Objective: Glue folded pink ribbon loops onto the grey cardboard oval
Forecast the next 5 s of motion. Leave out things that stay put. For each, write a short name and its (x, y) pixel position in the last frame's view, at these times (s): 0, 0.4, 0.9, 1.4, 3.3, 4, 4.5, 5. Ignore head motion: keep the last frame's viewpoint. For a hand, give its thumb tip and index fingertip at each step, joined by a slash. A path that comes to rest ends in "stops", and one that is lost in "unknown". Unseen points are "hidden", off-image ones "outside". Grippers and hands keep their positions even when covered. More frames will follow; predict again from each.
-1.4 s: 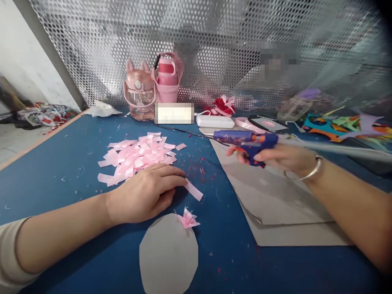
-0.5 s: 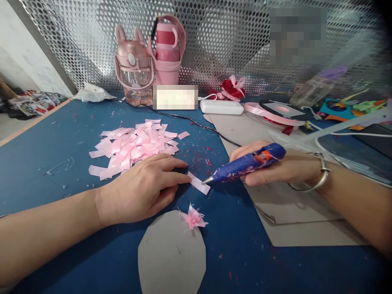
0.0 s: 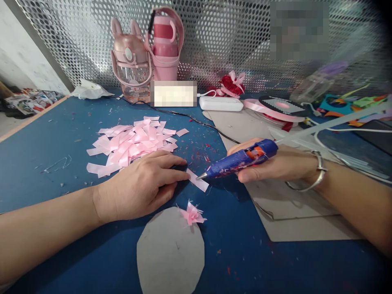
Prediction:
blue hot glue gun: (241, 159) (242, 160) (243, 161) (244, 159) (248, 156) (247, 118) stops
right hand: (233, 179)/(238, 174) (234, 184)/(231, 175) (236, 187)/(237, 178) (237, 185)/(243, 177) (242, 180)/(243, 172) (246, 127)/(245, 116) (267, 130)/(264, 114) (262, 142)/(277, 138)

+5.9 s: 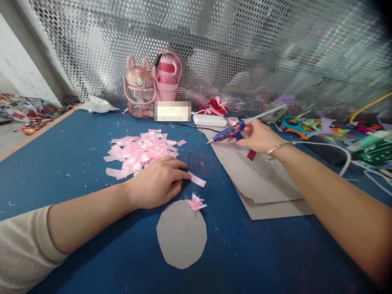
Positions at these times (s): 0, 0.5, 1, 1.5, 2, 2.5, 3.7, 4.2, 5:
pink ribbon strip: (197, 180) (197, 181) (197, 180) (195, 179) (236, 179) (258, 207) (283, 234) (276, 222) (271, 215)
left hand: (181, 179)/(193, 180) (182, 178)/(192, 179) (180, 179)/(192, 180) (181, 179)/(192, 180) (200, 163)/(202, 186) (252, 192)/(249, 222) (295, 227)/(281, 256) (279, 237)/(271, 233) (252, 228)/(286, 247)
right hand: (233, 145)/(235, 137) (233, 140)/(228, 129) (252, 135)/(244, 130) (201, 180)/(197, 180) (251, 188)/(246, 190) (273, 188)/(272, 182) (288, 233)/(313, 258) (285, 228)/(311, 256) (272, 226)/(299, 251)

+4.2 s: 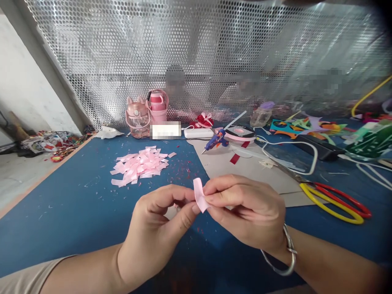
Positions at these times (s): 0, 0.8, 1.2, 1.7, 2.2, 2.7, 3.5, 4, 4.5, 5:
pink ribbon strip: (200, 195) (199, 192) (201, 199) (203, 207) (206, 212) (204, 214) (196, 215) (187, 194) (196, 204) (198, 188)
left hand: (201, 203)/(202, 204) (192, 203)/(200, 207) (190, 207)/(197, 211) (192, 211)/(199, 219) (191, 216)/(190, 199) (188, 220)/(188, 209) (191, 209)/(168, 219) (188, 194)/(168, 200) (204, 203)/(187, 195) (193, 196)/(188, 192)
right hand: (205, 198)/(209, 208) (200, 199)/(207, 209) (203, 205)/(210, 205) (202, 211)/(219, 188) (204, 208)/(226, 198) (210, 209)/(235, 223) (204, 224)/(205, 241) (205, 199)/(205, 179) (218, 206)/(194, 204) (201, 188)/(204, 181)

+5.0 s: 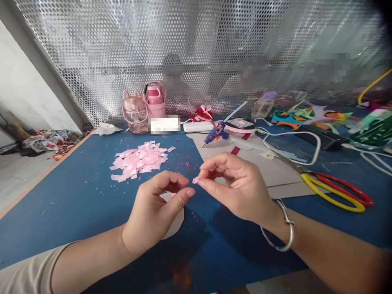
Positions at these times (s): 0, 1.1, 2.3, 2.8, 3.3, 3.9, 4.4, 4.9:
pink ribbon strip: (196, 180) (192, 190) (186, 197) (191, 197) (192, 202) (187, 190) (204, 172) (189, 188)
grey cardboard oval: (173, 220) (173, 220) (173, 220) (173, 220) (173, 220) (173, 220) (169, 212) (184, 209)
left hand: (192, 188)/(187, 185) (191, 187)/(193, 194) (189, 195)/(193, 199) (188, 197)/(195, 201) (190, 199)/(196, 208) (192, 190)/(190, 191) (159, 218)/(160, 199) (195, 191)/(194, 190)
right hand: (200, 181)/(202, 173) (193, 187)/(194, 189) (195, 193)/(194, 201) (193, 192)/(193, 195) (194, 195)/(197, 200) (190, 186)/(187, 187) (199, 173)/(204, 174) (190, 189)/(189, 174)

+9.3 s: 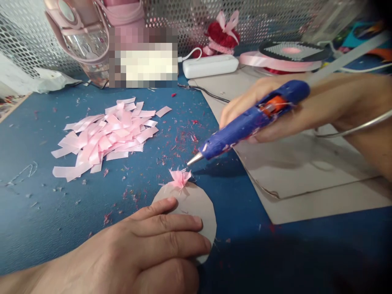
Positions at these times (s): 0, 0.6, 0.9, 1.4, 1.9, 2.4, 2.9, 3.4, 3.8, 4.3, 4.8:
blue hot glue gun: (254, 119) (266, 77) (259, 77) (262, 74) stops
pink ribbon strip: hidden hidden (185, 288) (176, 255) (186, 269) (191, 254) (191, 261) (201, 256) (198, 254) (201, 259) (184, 179)
left hand: (177, 260)/(202, 288) (178, 283)/(197, 285) (180, 279)/outside unknown
right hand: (238, 135)/(244, 126) (261, 84)/(251, 77) (279, 72)/(273, 57) unknown

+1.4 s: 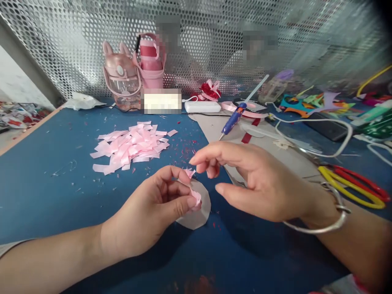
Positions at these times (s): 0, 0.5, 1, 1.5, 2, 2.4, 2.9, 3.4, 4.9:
pink ribbon strip: (196, 198) (200, 205) (203, 197) (202, 203) (205, 207) (205, 202) (206, 209) (190, 176) (187, 175)
left hand: (203, 196)/(191, 186) (204, 193)/(197, 182) (206, 202)/(209, 214) (204, 206)/(214, 218) (195, 211)/(201, 226) (200, 204)/(212, 214) (198, 213)/(201, 231) (189, 203)/(185, 208) (191, 204)/(183, 209)
right hand: (219, 186)/(191, 172) (206, 199)/(203, 207) (209, 192)/(209, 203) (209, 194)/(205, 202) (204, 214)/(206, 211) (207, 200)/(207, 207) (210, 199)/(211, 211) (197, 176)/(202, 184) (189, 177)/(197, 185)

